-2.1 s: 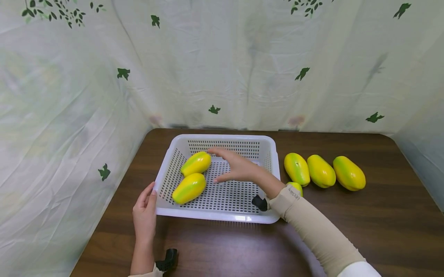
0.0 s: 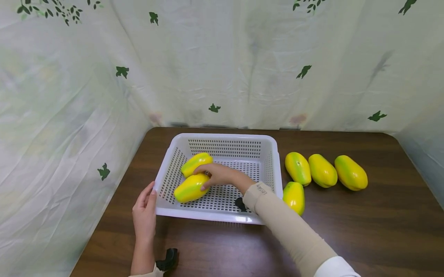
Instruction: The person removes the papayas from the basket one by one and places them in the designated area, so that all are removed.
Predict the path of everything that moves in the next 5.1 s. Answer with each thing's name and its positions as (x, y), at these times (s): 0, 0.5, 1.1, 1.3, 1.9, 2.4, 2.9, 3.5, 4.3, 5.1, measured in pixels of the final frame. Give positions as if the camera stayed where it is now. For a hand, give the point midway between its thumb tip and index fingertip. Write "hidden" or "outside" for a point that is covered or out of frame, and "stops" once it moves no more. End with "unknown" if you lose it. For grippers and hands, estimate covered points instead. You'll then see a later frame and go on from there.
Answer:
yellow-green papaya: (192, 188) (198, 179) (214, 163) (223, 157) (249, 152) (277, 160) (303, 175) (317, 192) (320, 203) (319, 203)
right hand: (190, 181) (198, 174) (218, 160) (228, 155) (255, 153) (283, 163) (308, 181) (321, 198) (322, 208) (327, 197)

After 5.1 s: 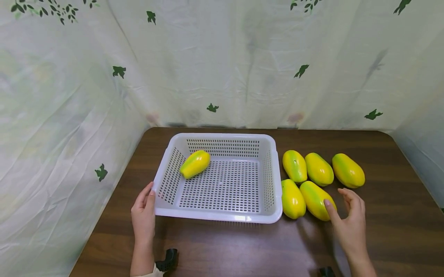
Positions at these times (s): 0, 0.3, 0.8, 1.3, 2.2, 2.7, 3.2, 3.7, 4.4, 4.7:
yellow-green papaya: (196, 164) (196, 164) (196, 164) (196, 164) (196, 164) (196, 164) (196, 164) (193, 165) (192, 177) (192, 175)
right hand: (326, 194) (321, 186) (310, 169) (285, 150) (221, 141) (199, 150) (193, 159) (190, 165) (187, 176) (188, 173)

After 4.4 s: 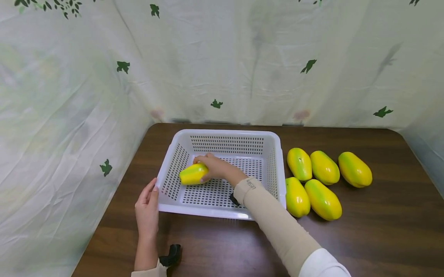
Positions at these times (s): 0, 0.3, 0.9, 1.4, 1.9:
yellow-green papaya: (195, 174) (196, 171) (207, 165) (224, 155) (263, 149)
right hand: (190, 173) (191, 170) (202, 165) (220, 155) (260, 147)

